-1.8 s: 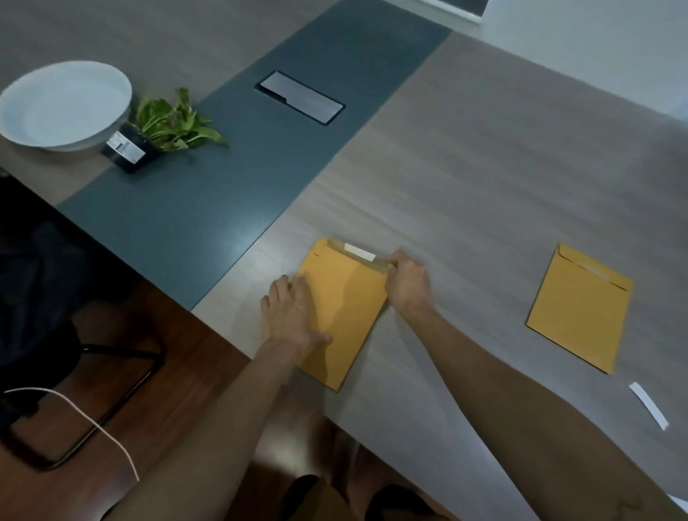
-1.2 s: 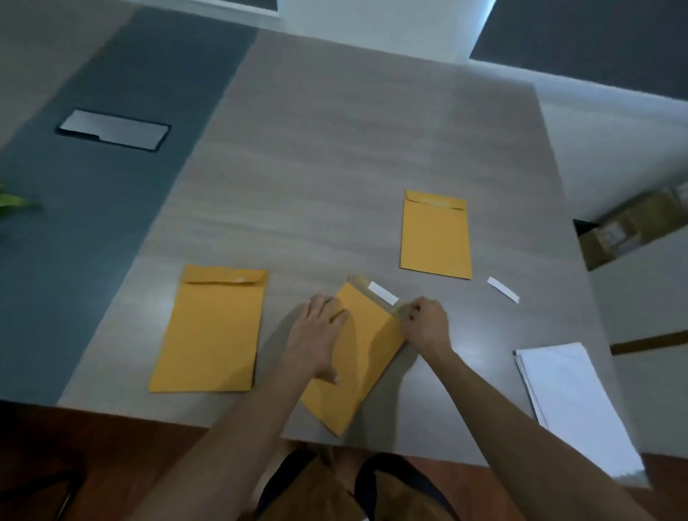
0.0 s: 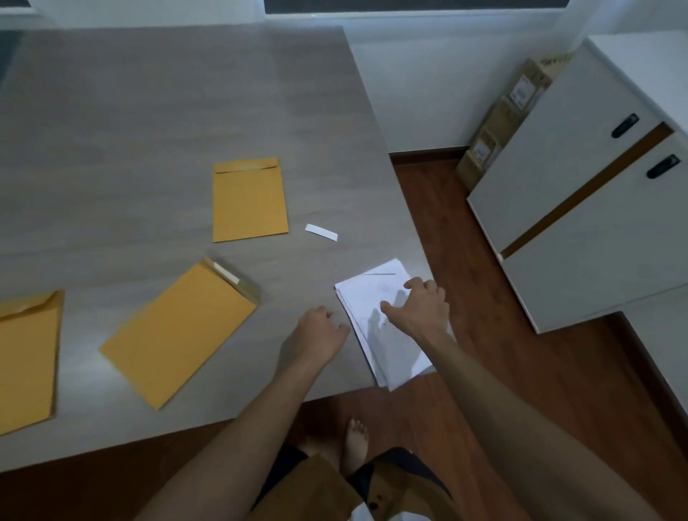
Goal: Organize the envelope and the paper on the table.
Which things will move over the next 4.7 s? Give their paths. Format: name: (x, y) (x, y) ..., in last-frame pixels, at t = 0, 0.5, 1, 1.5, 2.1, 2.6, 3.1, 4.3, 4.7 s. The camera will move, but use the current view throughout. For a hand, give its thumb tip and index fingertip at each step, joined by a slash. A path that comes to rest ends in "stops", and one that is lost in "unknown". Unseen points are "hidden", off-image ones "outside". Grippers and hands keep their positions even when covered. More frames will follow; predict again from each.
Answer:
white papers with red scribbles: (389, 320) (388, 322) (389, 322) (389, 321) (388, 321) (388, 322) (391, 319) (261, 275) (218, 288)
left hand: (347, 324)/(337, 321) (375, 324)/(359, 320) (373, 324)/(352, 302) (366, 318)/(347, 301) (358, 303)/(344, 285) (362, 300)/(341, 287) (368, 300)/(367, 291) (223, 283)/(221, 273) (173, 309)/(162, 299)
right hand: (383, 300)/(409, 285) (395, 320)/(423, 297) (395, 318)/(424, 296) (395, 318)/(423, 296) (396, 318)/(424, 297) (396, 319)/(423, 296) (396, 319)/(424, 296) (290, 278)/(322, 265) (248, 288)/(258, 275)

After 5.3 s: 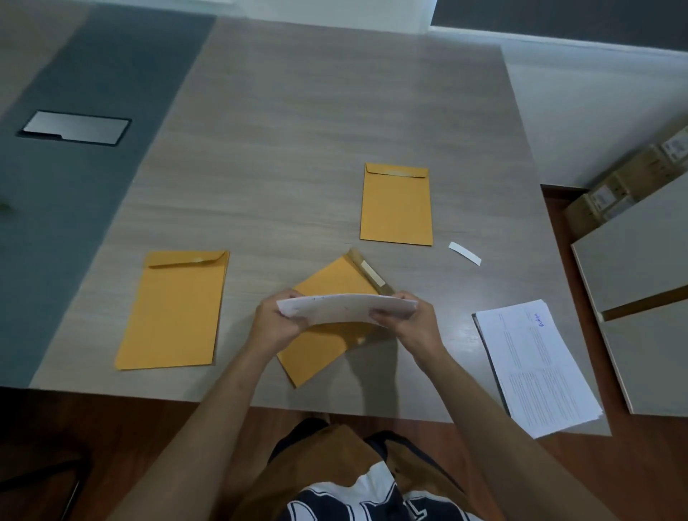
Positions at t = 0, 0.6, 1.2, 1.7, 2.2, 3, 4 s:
yellow envelope: (323, 335) (323, 335) (324, 313) (328, 313) (324, 313) (321, 300) (336, 293)
white papers with red scribbles: (346, 307) (360, 293) (417, 257) (422, 254) (423, 268) (411, 272) (405, 273)
left hand: (308, 324)/(309, 310) (317, 290)/(314, 276) (363, 313)/(352, 262) (361, 316)/(355, 259) (362, 316)/(352, 259) (373, 327)/(364, 244) (388, 326)/(384, 243)
right hand: (371, 315)/(381, 308) (384, 299)/(397, 295) (440, 259)/(458, 264) (445, 255)/(463, 256) (443, 264)/(458, 261) (422, 265)/(425, 259) (402, 272)/(405, 263)

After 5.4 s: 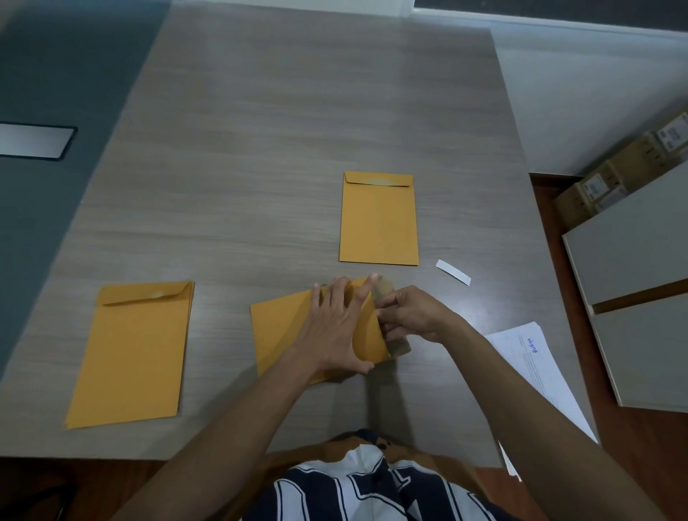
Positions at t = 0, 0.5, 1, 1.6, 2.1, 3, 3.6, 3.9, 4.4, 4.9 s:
yellow envelope: (318, 331) (313, 333) (312, 333) (312, 333) (320, 351) (334, 363) (325, 367) (329, 367) (325, 369) (322, 369)
white adhesive backing strip: hidden (382, 314) (383, 314) (383, 317) (435, 286) stops
left hand: (373, 365)/(371, 273) (375, 358)/(359, 293) (372, 357)/(361, 293) (372, 356)/(361, 292) (370, 329)/(342, 290) (345, 330)/(323, 304) (338, 329)/(326, 274) (339, 326)/(331, 278) (298, 338)/(314, 314) (298, 323)/(318, 297)
right hand: (377, 314)/(369, 313) (384, 318)/(383, 305) (381, 317)/(379, 296) (384, 304)/(383, 302) (443, 285)/(446, 273) (367, 333)/(376, 311) (368, 324)/(379, 293) (371, 314)/(366, 285) (371, 352)/(359, 325) (360, 341)/(342, 308)

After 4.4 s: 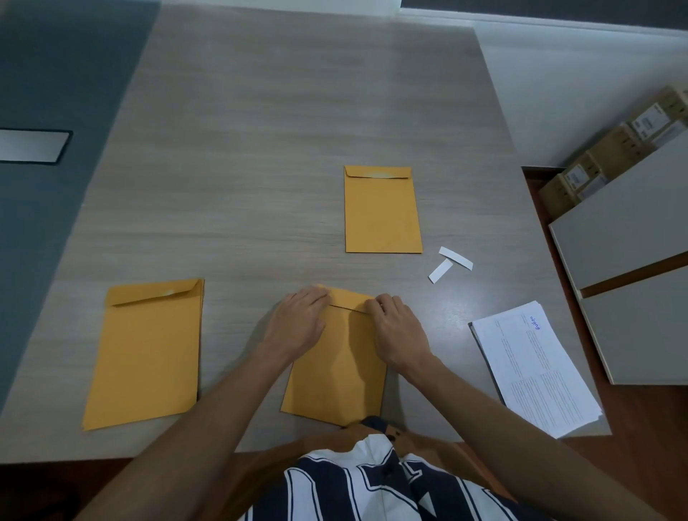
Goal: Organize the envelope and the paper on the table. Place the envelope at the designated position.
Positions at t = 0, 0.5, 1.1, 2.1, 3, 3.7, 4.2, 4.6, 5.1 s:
yellow envelope: (340, 357) (337, 356) (345, 357) (353, 361) (374, 327) (376, 221) (380, 215) stops
left hand: (311, 328)/(325, 304) (311, 313)/(328, 287) (359, 328)/(364, 298) (338, 303)/(329, 287) (344, 274)/(338, 264) (347, 178)/(343, 169) (352, 174)/(341, 160) (382, 208)/(366, 180) (382, 219)/(366, 178)
right hand: (383, 338)/(370, 312) (372, 328)/(354, 296) (394, 330)/(377, 304) (371, 306)/(380, 301) (392, 273)/(407, 267) (393, 173)/(414, 165) (399, 174)/(405, 163) (392, 191)/(392, 181) (392, 194)/(391, 177)

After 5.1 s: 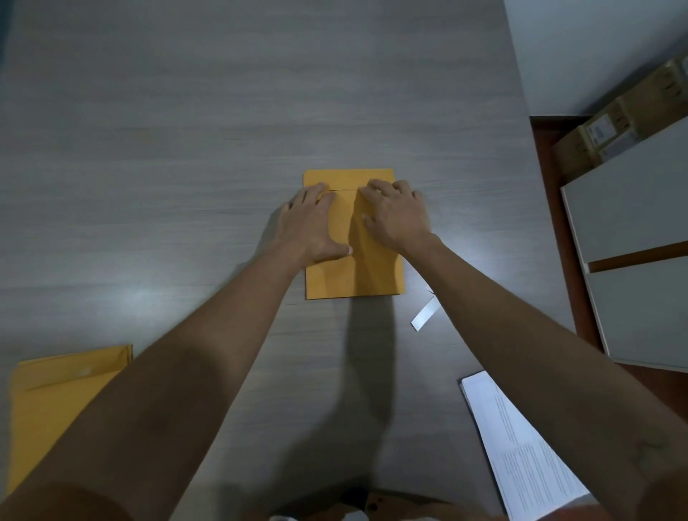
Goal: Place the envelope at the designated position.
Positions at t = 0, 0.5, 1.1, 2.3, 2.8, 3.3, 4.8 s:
yellow envelope: (56, 403) (56, 403) (102, 413) (299, 433) (313, 443) (313, 461) (313, 461)
printed papers with blue handwriting: (516, 449) (516, 449) (516, 449) (516, 449) (516, 449) (516, 449) (564, 476)
left hand: (353, 249)/(332, 190) (278, 303)/(242, 259) (82, 449)/(29, 432) (299, 407)/(275, 358) (336, 403)/(309, 356) (449, 425)/(438, 400) (510, 429)/(510, 427)
right hand: (366, 212)/(366, 185) (298, 270)/(304, 246) (112, 378)/(104, 348) (361, 357)/(359, 349) (384, 363)/(392, 346) (493, 398)/(503, 392) (541, 426)/(573, 399)

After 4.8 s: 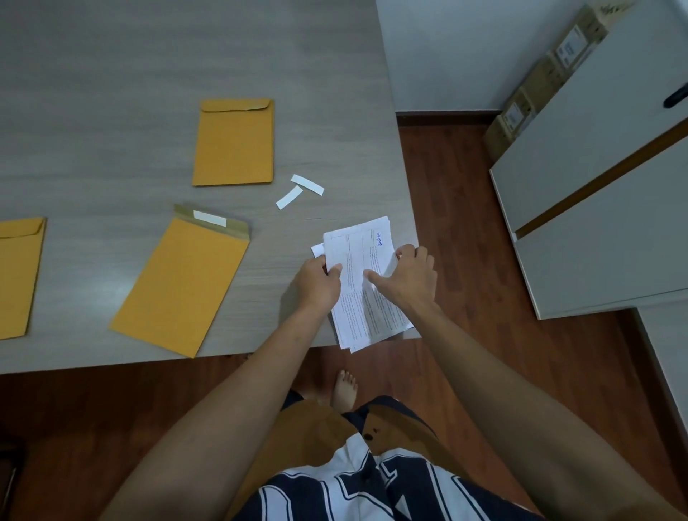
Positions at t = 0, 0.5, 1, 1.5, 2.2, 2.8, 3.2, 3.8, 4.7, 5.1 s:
yellow envelope: (185, 284) (185, 284) (185, 284) (185, 284) (185, 284) (185, 284) (191, 284) (174, 282) (173, 278) (163, 269)
printed papers with blue handwriting: (365, 284) (273, 225) (150, 203) (81, 189) (73, 218) (86, 216) (128, 169) (162, 157) (173, 183) (185, 193)
left hand: (336, 262)/(340, 266) (250, 229)/(253, 223) (171, 223)/(177, 213) (121, 224)/(112, 210) (149, 254)/(152, 230) (157, 254)/(157, 234) (178, 239)/(168, 218) (195, 270)/(200, 219) (194, 271)/(206, 217) (219, 284)/(189, 202)
right hand: (367, 266)/(399, 251) (328, 224)/(352, 219) (232, 211)/(244, 211) (205, 205)/(219, 196) (203, 245)/(220, 228) (198, 250)/(216, 228) (240, 210)/(258, 198) (264, 195)/(273, 178) (263, 217)/(261, 202) (262, 215)/(265, 207)

